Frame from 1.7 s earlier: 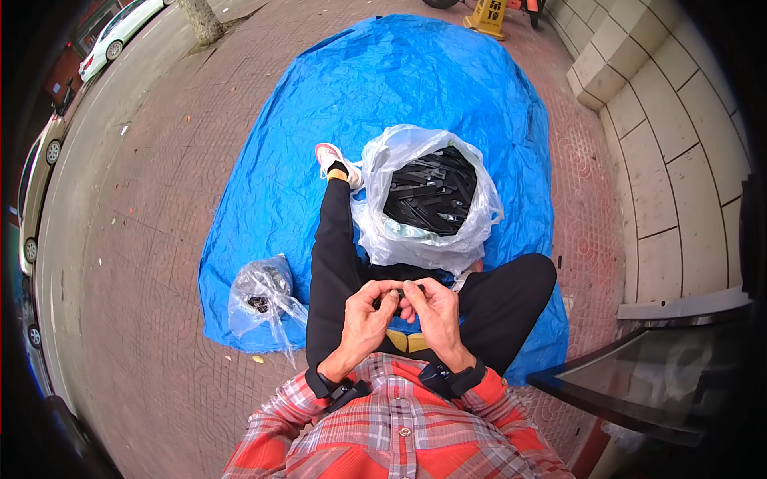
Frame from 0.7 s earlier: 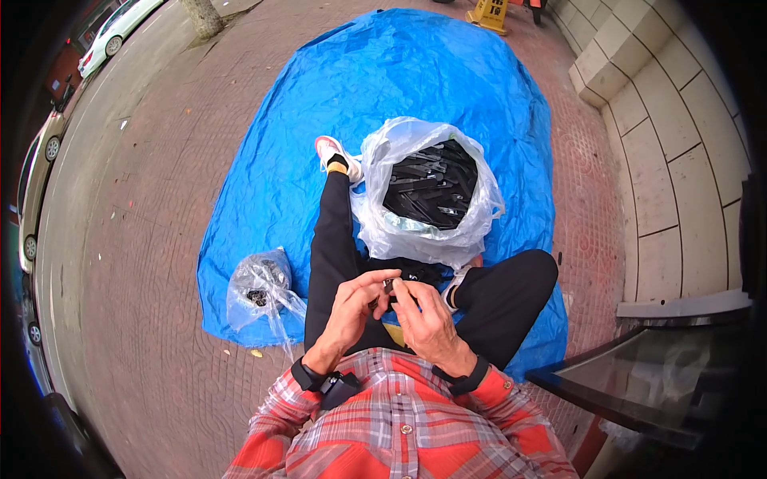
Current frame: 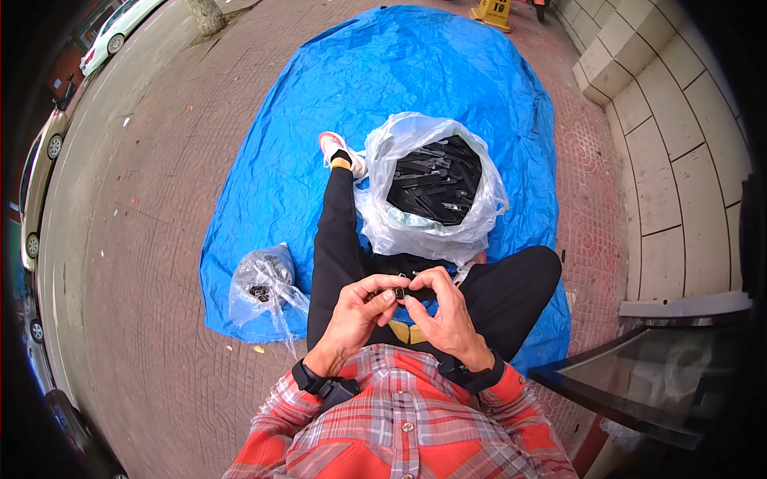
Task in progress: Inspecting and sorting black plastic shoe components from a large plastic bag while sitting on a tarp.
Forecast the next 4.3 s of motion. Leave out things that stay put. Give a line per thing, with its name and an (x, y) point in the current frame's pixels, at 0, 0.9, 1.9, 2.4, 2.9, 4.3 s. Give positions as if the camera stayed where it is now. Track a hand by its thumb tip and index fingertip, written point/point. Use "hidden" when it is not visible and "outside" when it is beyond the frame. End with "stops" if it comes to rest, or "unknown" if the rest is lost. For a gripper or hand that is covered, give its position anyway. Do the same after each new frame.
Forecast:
black plastic shoe strap: (409, 293) (417, 301) (402, 296) (405, 285) (405, 285) (393, 290)
right hand: (411, 298)/(417, 286) (415, 306)/(420, 294) (398, 302)/(409, 292) (416, 279)/(406, 283) (413, 281)/(405, 286) (404, 304)/(405, 287)

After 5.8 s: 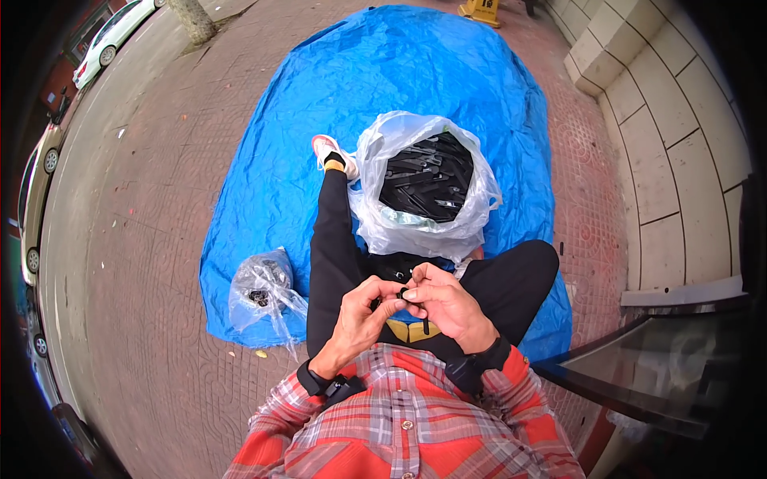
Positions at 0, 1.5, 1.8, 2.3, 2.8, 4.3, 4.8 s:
black plastic shoe strap: (410, 299) (396, 298) (393, 296) (393, 310) (391, 287) hidden hidden
black plastic shoe strap: hidden hidden hidden hidden hidden (419, 194) (395, 265)
handful of small metal buckles: hidden hidden hidden hidden hidden (368, 293) (359, 280)
left hand: (402, 300)/(402, 289) (381, 287)/(398, 296) (382, 291)/(390, 291) (384, 296)/(393, 302) (374, 284)/(374, 283) (369, 283)/(375, 273) (374, 282)/(376, 266)
right hand: (412, 292)/(412, 281) (399, 299)/(407, 277) (404, 295)/(402, 294) (401, 309)/(401, 307) (402, 289)/(404, 282) (412, 202)/(414, 194) (411, 275)/(405, 255)

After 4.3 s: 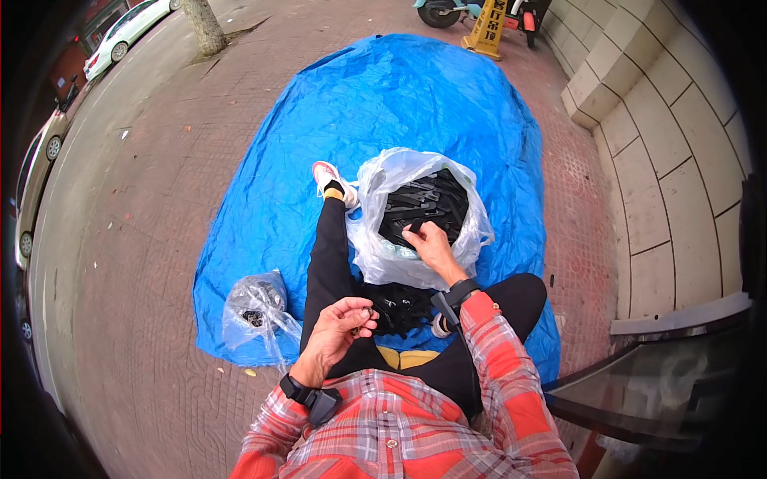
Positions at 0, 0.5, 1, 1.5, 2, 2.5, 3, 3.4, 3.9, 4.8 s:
black plastic shoe strap: (415, 228) (390, 295) (389, 321) (378, 326) (378, 314) (391, 303) (394, 304) (392, 308) (390, 312) (377, 310)
left hand: (364, 312)/(370, 302) (370, 310)/(372, 296) (378, 320)/(383, 307) (381, 333)/(383, 318) (388, 322)/(386, 310) (387, 316)/(382, 307) (385, 307)/(388, 300) (383, 309)/(389, 302) (384, 315)/(387, 309) (377, 312)/(383, 303)
right hand: (407, 235)/(409, 227) (405, 305)/(400, 286) (396, 329)/(394, 323) (396, 335)/(392, 336) (385, 324)/(394, 311) (391, 305)/(394, 309) (398, 299)/(392, 306) (401, 299)/(392, 309) (397, 304)/(389, 311) (384, 328)/(383, 311)

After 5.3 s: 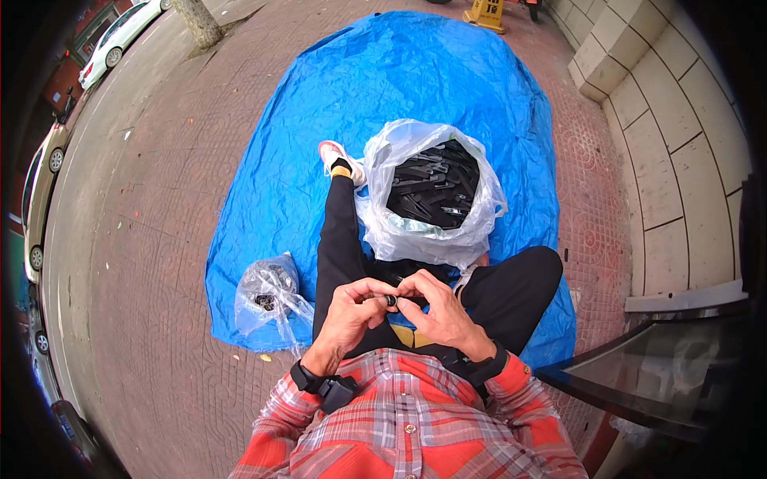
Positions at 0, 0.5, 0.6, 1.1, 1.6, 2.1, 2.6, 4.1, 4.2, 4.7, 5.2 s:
black plastic shoe strap: (400, 299) (402, 304) (405, 301) (390, 290) (401, 295) (395, 295) (389, 280) hidden hidden hidden hidden
handful of small metal buckles: hidden hidden hidden hidden hidden hidden hidden (365, 289) (368, 291) (374, 302) (375, 302)
left hand: (385, 300)/(393, 290) (391, 303)/(397, 295) (393, 301)/(397, 291) (392, 298)/(391, 294) (401, 304)/(401, 294) (394, 302)/(394, 287) (390, 285)/(388, 294) (376, 282)/(384, 271) stops
right hand: (405, 303)/(403, 292) (399, 307)/(402, 299) (400, 302)/(401, 297) (400, 290)/(388, 284) (408, 290)/(411, 285) (409, 295)/(406, 307) (399, 288)/(402, 300) (440, 282)/(430, 280) (433, 287)/(422, 284) (431, 286)/(421, 282) (427, 287)/(416, 281)

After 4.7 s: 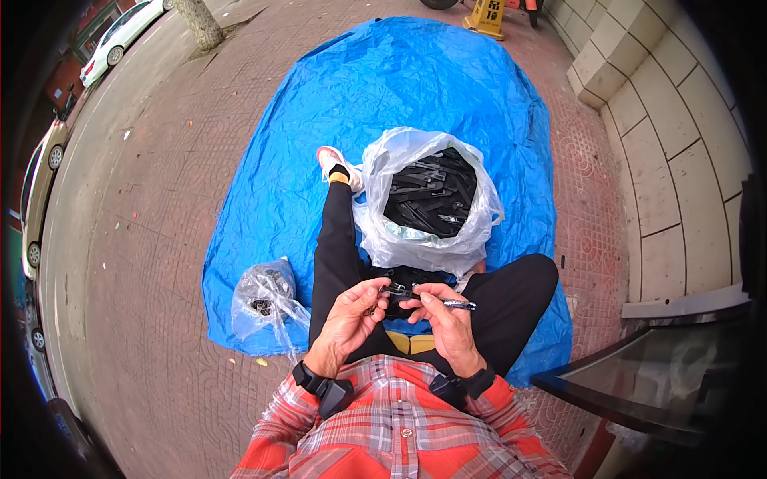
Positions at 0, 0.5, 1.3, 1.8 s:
black plastic shoe strap: (429, 299) (426, 300) (417, 308) (392, 310)
left hand: (371, 288)/(385, 280) (371, 286)/(384, 278) (396, 312)/(396, 299) (389, 316)/(390, 301)
right hand: (427, 294)/(417, 290) (423, 295)/(412, 289) (408, 307)/(414, 297) (408, 313)/(402, 311)

